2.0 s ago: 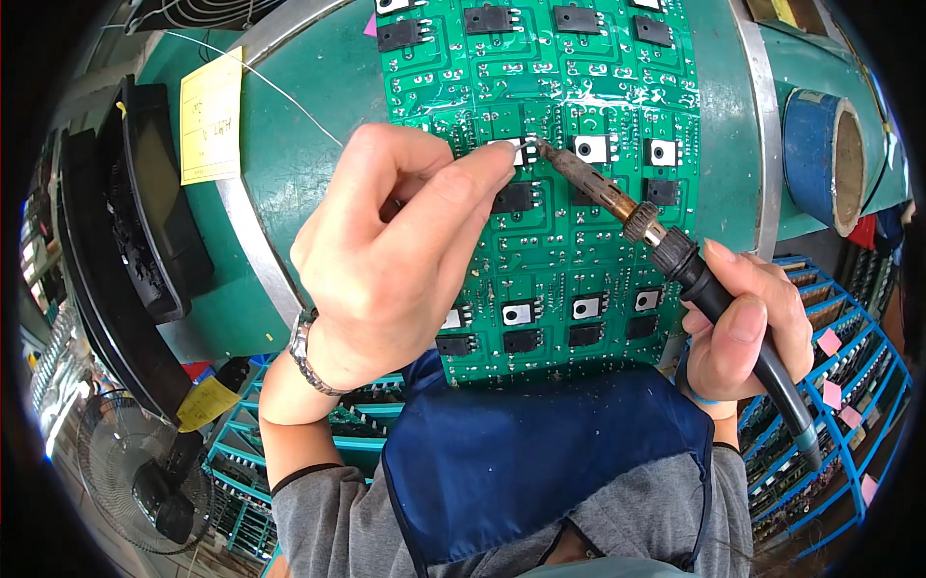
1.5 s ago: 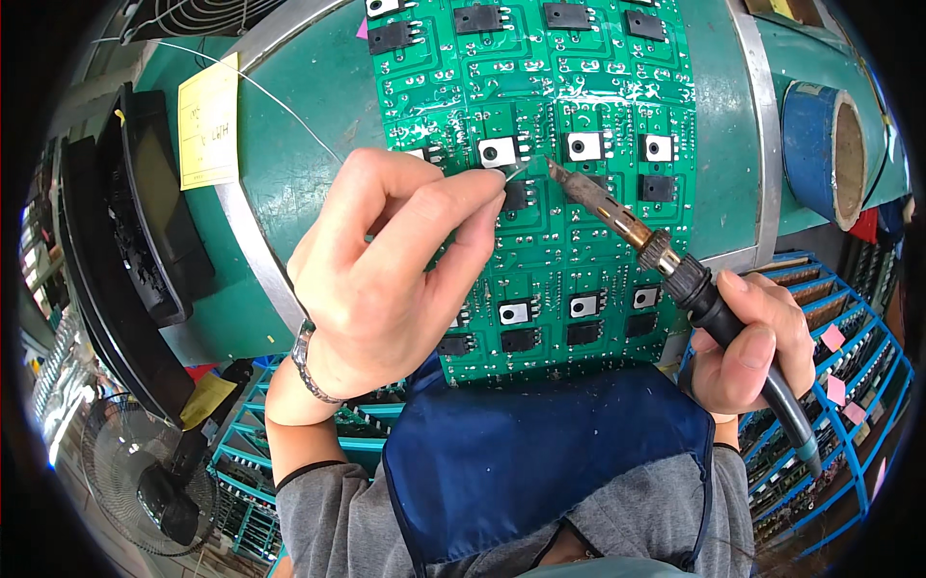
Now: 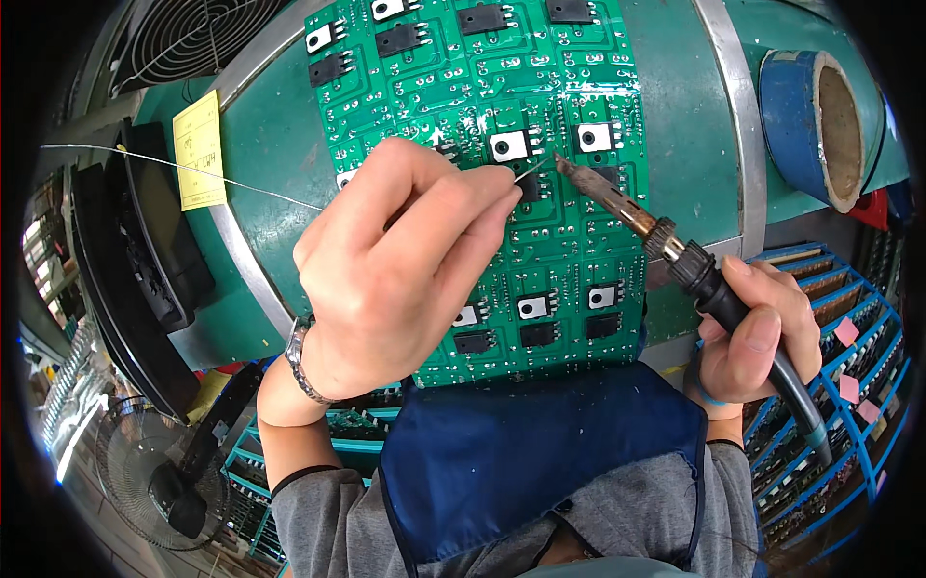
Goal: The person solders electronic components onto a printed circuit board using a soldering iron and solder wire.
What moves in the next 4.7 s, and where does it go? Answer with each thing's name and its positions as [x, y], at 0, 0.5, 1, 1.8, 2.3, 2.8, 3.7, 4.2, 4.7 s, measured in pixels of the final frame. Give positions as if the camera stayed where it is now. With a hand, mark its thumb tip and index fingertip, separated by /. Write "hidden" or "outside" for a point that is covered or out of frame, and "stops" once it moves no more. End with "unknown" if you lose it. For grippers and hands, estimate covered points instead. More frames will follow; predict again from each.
soldering iron with black handle: [696, 270] [674, 275] [701, 277] [691, 244] [691, 240] [745, 272] [729, 262] [696, 245] [691, 240]
thin silver solder wire: [311, 207] [315, 200] [293, 180] [310, 189] [301, 188] [325, 204] [289, 203] [301, 208] [310, 210]
left hand: [487, 200]/[498, 177] [486, 199]/[491, 175] [474, 174]/[492, 142] [474, 176]/[493, 149] [473, 168]/[494, 137] [501, 234]/[527, 205] [480, 183]/[488, 157] [474, 181]/[492, 161] [480, 179]/[498, 157]
right hand: [747, 308]/[732, 259] [732, 323]/[713, 262] [750, 331]/[738, 268] [763, 275]/[725, 217] [765, 270]/[729, 214] [810, 318]/[774, 255] [796, 311]/[762, 251] [779, 288]/[734, 227] [767, 287]/[729, 224]

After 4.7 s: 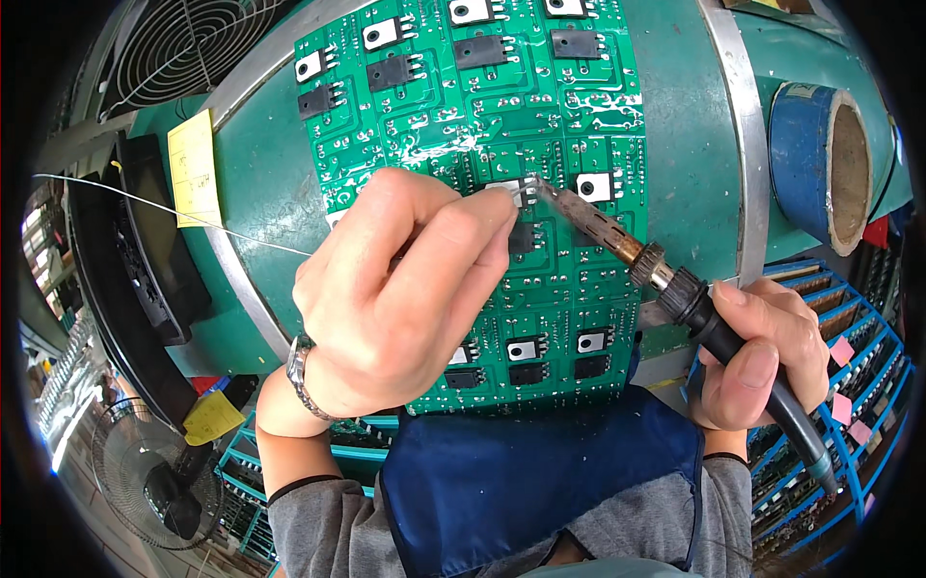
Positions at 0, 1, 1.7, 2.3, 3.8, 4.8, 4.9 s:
soldering iron with black handle: [686, 298] [735, 354] [729, 314] [737, 321] [738, 292] [866, 323] [859, 321]
thin silver solder wire: [301, 253] [366, 273] [354, 239] [322, 243] [360, 217] [290, 378] [233, 333]
left hand: [474, 220]/[493, 203] [543, 276]/[582, 255] [552, 234]/[586, 206] [532, 219]/[579, 190] [554, 209]/[599, 180] [497, 411]/[504, 403] [513, 420]/[521, 408]
right hand: [757, 355]/[727, 279] [777, 403]/[768, 342] [766, 348]/[759, 306] [776, 375]/[762, 317] [795, 328]/[769, 273] [874, 371]/[876, 323] [871, 378]/[873, 323]

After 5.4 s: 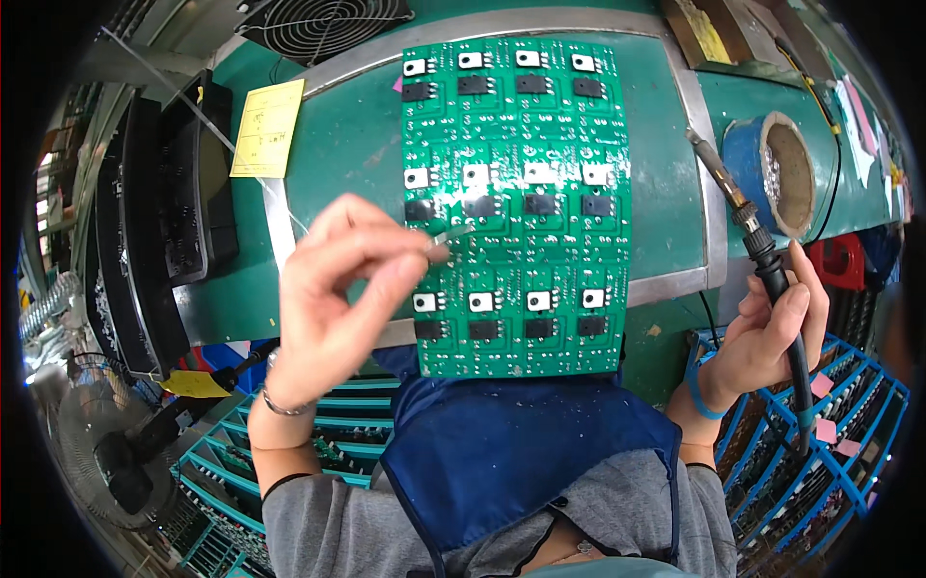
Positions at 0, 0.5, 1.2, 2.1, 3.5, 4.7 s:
soldering iron with black handle: [764, 251] [598, 142] [553, 139] [531, 144] [558, 115] [541, 99]
thin silver solder wire: [294, 218] [276, 122] [295, 128] [289, 123] [291, 117] [302, 108]
left hand: [417, 264]/[429, 243] [393, 110]/[389, 94] [406, 117]/[405, 102] [398, 107]/[401, 86] [398, 98]/[401, 77] [415, 95]/[420, 74]
right hand: [804, 284]/[793, 239] [644, 130]/[623, 119] [589, 124]/[572, 122] [562, 128]/[564, 119] [595, 92]/[586, 94] [573, 71]/[562, 76]

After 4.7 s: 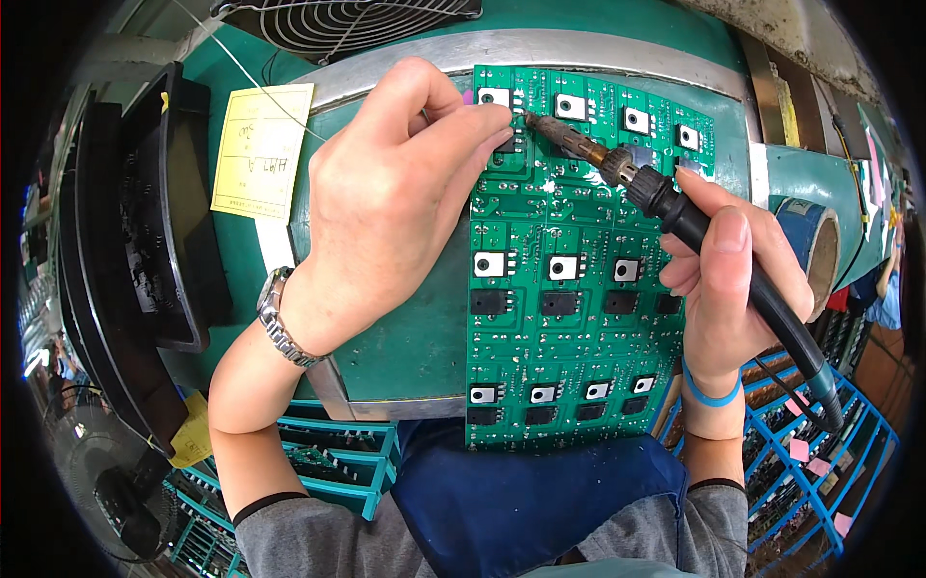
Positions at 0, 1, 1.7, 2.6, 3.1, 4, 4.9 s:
soldering iron with black handle: [667, 204] [682, 174] [669, 177] [729, 272] [709, 264] [727, 256] [713, 244]
thin silver solder wire: [318, 136] [307, 123] [314, 114] [378, 148] [384, 149] [384, 133] [387, 121]
left hand: [485, 134]/[500, 111] [477, 113]/[493, 91] [481, 109]/[498, 84] [543, 182]/[568, 165] [543, 176]/[568, 160] [545, 163]/[568, 142] [547, 151]/[577, 127]
right hand: [728, 204]/[686, 171] [752, 159]/[699, 143] [734, 168]/[691, 146] [790, 285]/[746, 248] [763, 277]/[726, 239] [783, 271]/[741, 232] [767, 257]/[730, 219]

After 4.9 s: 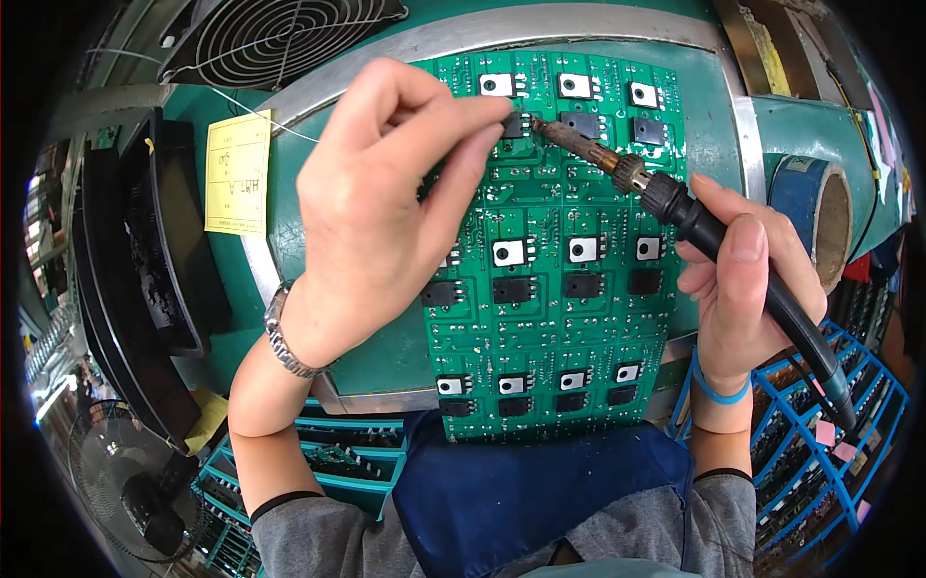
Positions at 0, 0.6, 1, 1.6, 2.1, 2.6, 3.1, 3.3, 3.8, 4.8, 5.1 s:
soldering iron with black handle: [680, 210] [697, 183] [681, 177] [687, 169] [692, 162] [682, 156] [682, 156] [698, 161] [758, 239] [722, 245] [739, 244]
thin silver solder wire: [311, 139] [288, 131] [298, 131] [287, 128] [294, 124] [302, 121] [275, 122] [299, 188] [352, 142] [370, 155] [354, 146]
left hand: [477, 135]/[499, 104] [480, 113]/[492, 91] [485, 118]/[502, 95] [474, 102]/[494, 75] [481, 99]/[495, 76] [488, 100]/[503, 73] [472, 101]/[488, 74] [515, 232]/[545, 211] [582, 165]/[606, 146] [561, 141]/[582, 117] [555, 128]/[576, 104]
right hand: [744, 218]/[703, 180] [766, 171]/[715, 151] [751, 166]/[703, 145] unknown

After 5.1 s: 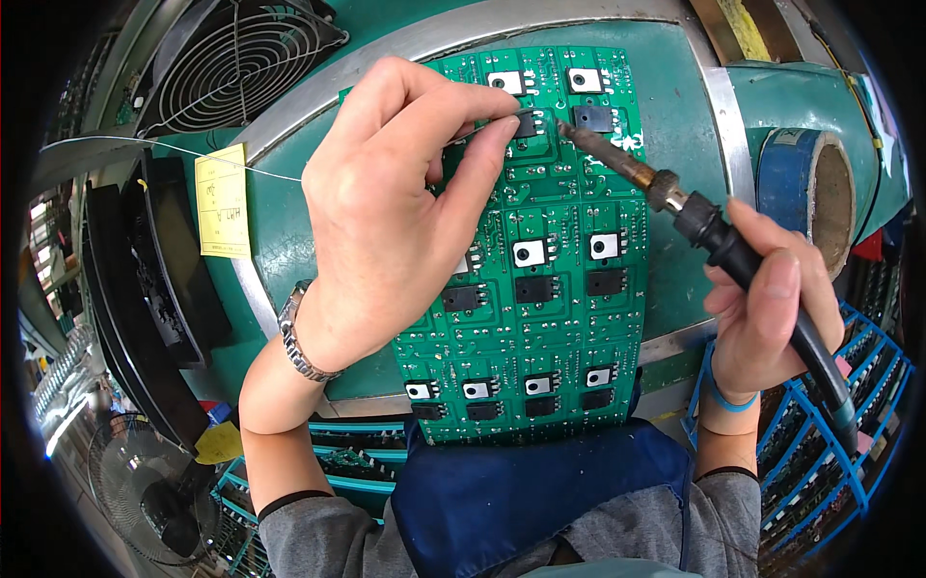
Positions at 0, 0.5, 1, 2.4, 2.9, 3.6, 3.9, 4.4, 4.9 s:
soldering iron with black handle: [710, 234] [700, 205] [694, 201] [692, 182] [708, 158] [694, 150] [690, 148] [764, 197] [759, 240]
thin silver solder wire: [295, 179] [307, 178] [301, 173] [295, 159] [293, 151] [312, 144] [287, 150] [356, 239] [346, 163]
left hand: [490, 131]/[505, 103] [496, 129]/[513, 105] [493, 109]/[516, 83] [487, 96]/[505, 72] [482, 93]/[496, 70] [496, 95]/[509, 72] [476, 81]/[488, 59] [582, 315]/[630, 298] [558, 145]/[572, 126]
right hand: [777, 247]/[732, 203] [771, 195]/[720, 171] [762, 195]/[715, 170] [757, 171]/[710, 147] [787, 150]/[730, 124] [766, 134]/[714, 113] [766, 135]/[711, 110] [837, 209]/[783, 167] [816, 247]/[780, 214]

